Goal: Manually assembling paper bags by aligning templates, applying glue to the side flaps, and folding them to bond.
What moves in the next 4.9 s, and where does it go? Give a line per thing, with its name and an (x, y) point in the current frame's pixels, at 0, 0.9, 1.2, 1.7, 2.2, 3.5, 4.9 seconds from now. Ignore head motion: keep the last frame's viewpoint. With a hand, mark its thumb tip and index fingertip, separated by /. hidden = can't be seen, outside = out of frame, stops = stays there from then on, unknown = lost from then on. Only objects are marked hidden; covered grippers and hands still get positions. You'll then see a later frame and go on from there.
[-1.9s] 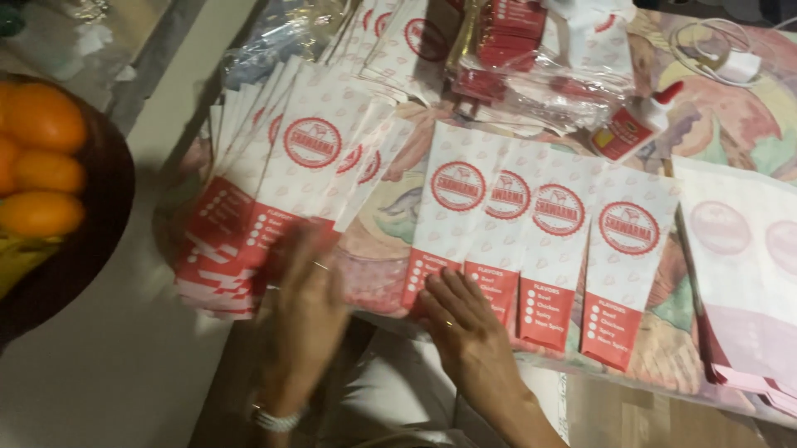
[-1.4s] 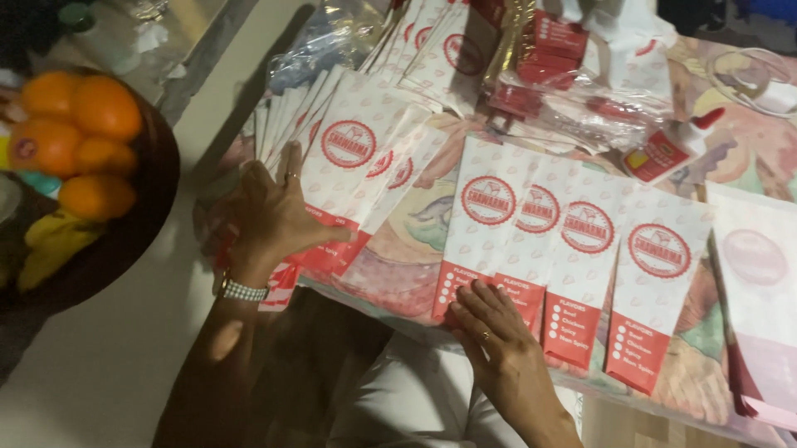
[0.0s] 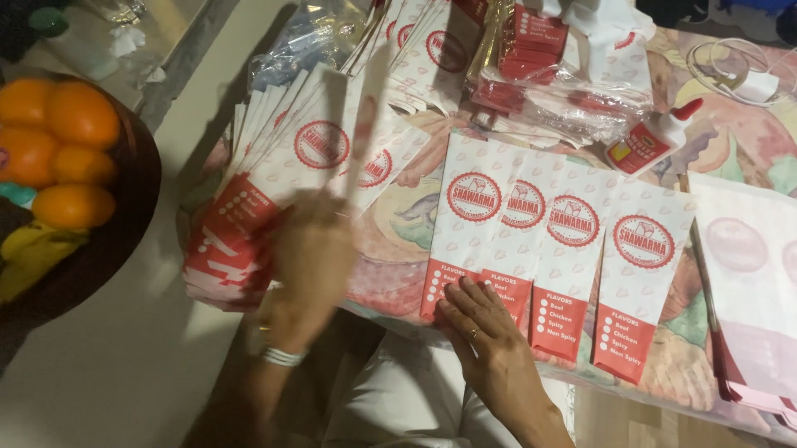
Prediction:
red and white shawarma paper bag: (359, 147) (421, 211) stops
white glue bottle with red nozzle: (648, 142) (648, 142) (648, 142) (648, 142) (674, 143) (627, 360) (683, 407)
left hand: (341, 211)/(337, 208) (398, 259)/(396, 233) (380, 307)/(383, 291) (390, 303)/(384, 303) (479, 275)/(470, 265) (635, 383)/(635, 343) (717, 429)/(709, 399)
right hand: (442, 329)/(438, 304) (398, 320)/(394, 302) (397, 318)/(400, 291) (512, 258)/(510, 242) (662, 150)/(686, 136) (694, 384)/(694, 331) outside/(660, 389)

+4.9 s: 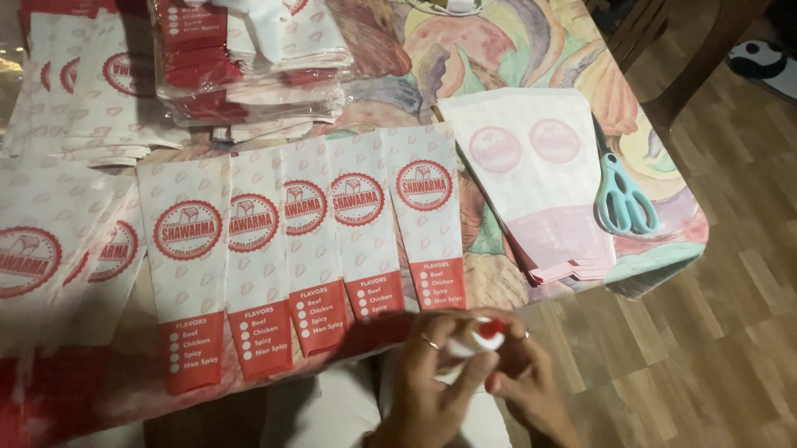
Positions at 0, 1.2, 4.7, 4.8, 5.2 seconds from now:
white glue bottle with red nozzle: (463, 347) (525, 307) (584, 364) (573, 405) (565, 392)
left hand: (490, 352)/(480, 326) (439, 333)/(443, 302) unknown
right hand: (488, 382)/(468, 321) (518, 318)/(531, 304) (612, 374)/(609, 366) (604, 413)/(600, 394) (568, 391)/(581, 388)

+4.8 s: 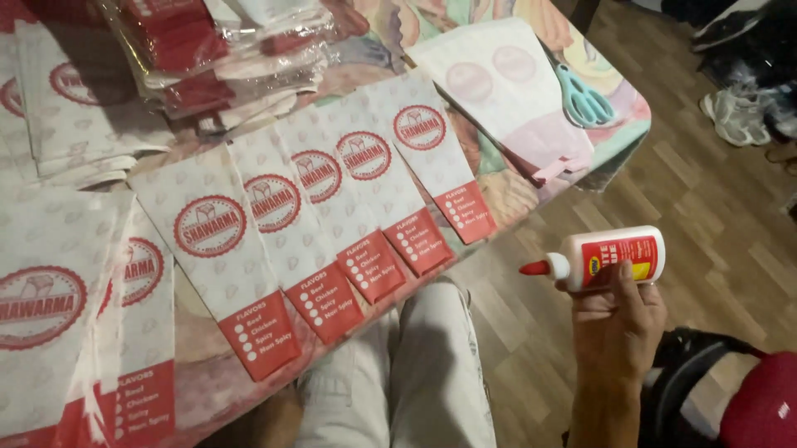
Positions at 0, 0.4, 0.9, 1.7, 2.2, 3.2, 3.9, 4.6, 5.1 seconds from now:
white glue bottle with red nozzle: (606, 259) (596, 258) (544, 248) (527, 258) (528, 273) (534, 280) (594, 278) (576, 322) (578, 330)
left hand: (314, 432)/(304, 443) (450, 283)/(445, 282) (449, 266)/(458, 251) (442, 265)/(456, 252) (450, 264)/(457, 249) (451, 265)/(458, 250) (448, 264)/(460, 260) (527, 322)/(522, 305) (519, 318)/(510, 310)
right hand: (625, 262)/(615, 253) (591, 262)/(599, 257) (533, 263)/(572, 245) (517, 274)/(553, 254) (519, 285)/(554, 286) (519, 288)/(557, 290) (584, 279)/(617, 278) (586, 333)/(579, 316) (580, 341)/(584, 325)

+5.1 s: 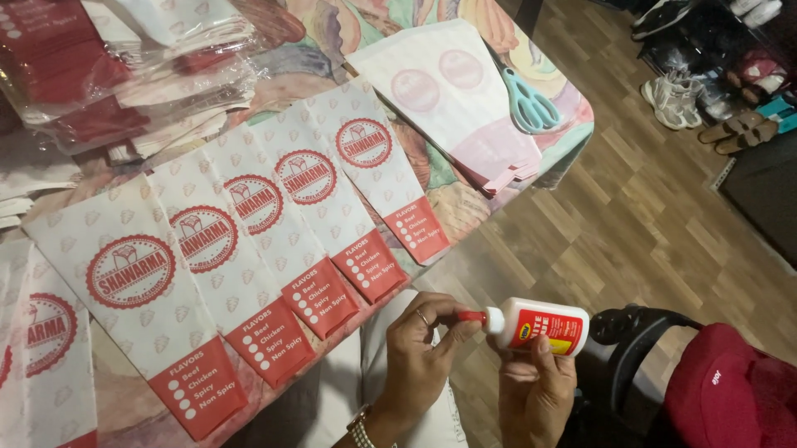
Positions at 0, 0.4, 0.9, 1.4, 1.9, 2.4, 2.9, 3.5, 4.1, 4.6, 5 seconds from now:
white glue bottle with red nozzle: (539, 327) (543, 314) (499, 263) (497, 261) (500, 260) (507, 258) (517, 267) (494, 260) (482, 270) (509, 262) (481, 267)
left hand: (478, 322)/(470, 314) (482, 338)/(450, 296) (406, 287)/(415, 242) (405, 295)/(405, 233) (399, 290)/(402, 232) (401, 291)/(402, 228) (402, 293)/(403, 228) (403, 297)/(401, 224) (397, 302)/(404, 226) (402, 287)/(399, 223) (397, 295)/(402, 223)
right hand: (543, 336)/(547, 318) (546, 323)/(549, 311) (487, 273)/(519, 257) (482, 274)/(522, 255) (487, 270)/(524, 254) (494, 266)/(526, 261) (505, 275)/(539, 275) (481, 270)/(516, 257) (466, 281)/(510, 278) (497, 272)/(530, 268) (470, 278)/(505, 274)

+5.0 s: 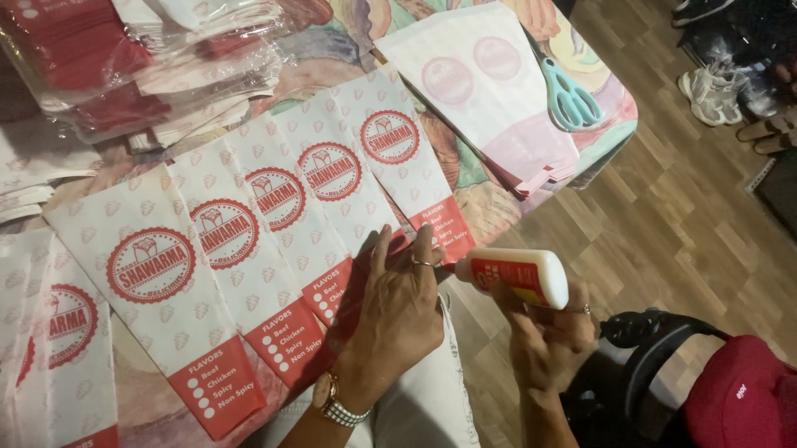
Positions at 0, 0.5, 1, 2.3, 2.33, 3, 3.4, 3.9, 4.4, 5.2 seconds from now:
white glue bottle with red nozzle: (513, 275) (517, 272) (576, 272) (523, 270) (528, 268) (537, 261) (513, 269) (581, 270) (507, 293) (465, 311)
left hand: (422, 299)/(432, 226) (422, 296)/(428, 224) (448, 281)/(442, 221) (421, 268)/(434, 212) (422, 269)/(435, 212) (420, 280)/(435, 212) (429, 266)/(431, 210) (411, 265)/(424, 217) (402, 302)/(391, 243) (380, 315)/(390, 250)
right hand: (501, 286)/(538, 283) (503, 284)/(545, 283) (566, 275)/(596, 281) (508, 279)/(543, 278) (513, 278)/(549, 273) (524, 271)/(554, 268) (505, 282)/(542, 271) (581, 271)/(587, 264) (493, 306)/(532, 293) (471, 319)/(458, 332)

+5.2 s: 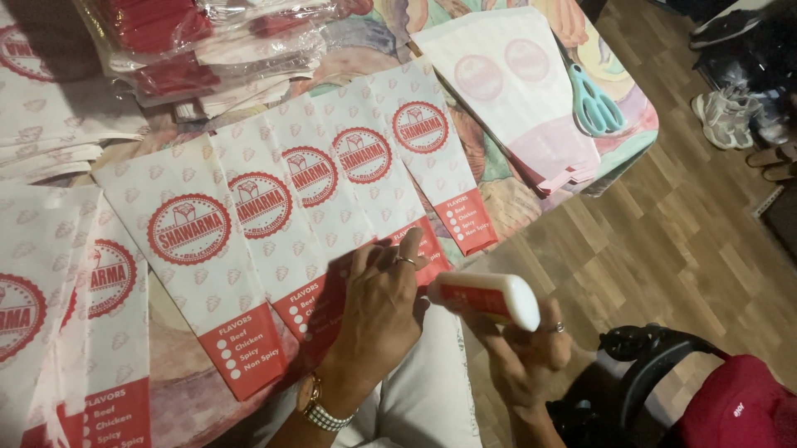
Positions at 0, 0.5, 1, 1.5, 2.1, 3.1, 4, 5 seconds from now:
white glue bottle with red nozzle: (486, 299) (516, 292) (514, 282) (536, 279) (481, 299) (526, 303) (506, 299) (463, 296)
left hand: (403, 296)/(420, 233) (419, 278)/(414, 226) (400, 279)/(411, 226) (388, 282)/(421, 231) (357, 298)/(372, 255) (389, 316)/(396, 288) (390, 312)/(376, 277) (345, 316)/(365, 276)
right hand: (490, 307)/(479, 317) (504, 309)/(545, 291) (503, 294)/(547, 284) (521, 293)/(570, 281) (466, 316)/(507, 311) (515, 306)/(547, 301) (501, 307)/(537, 302) (453, 316)/(488, 295)

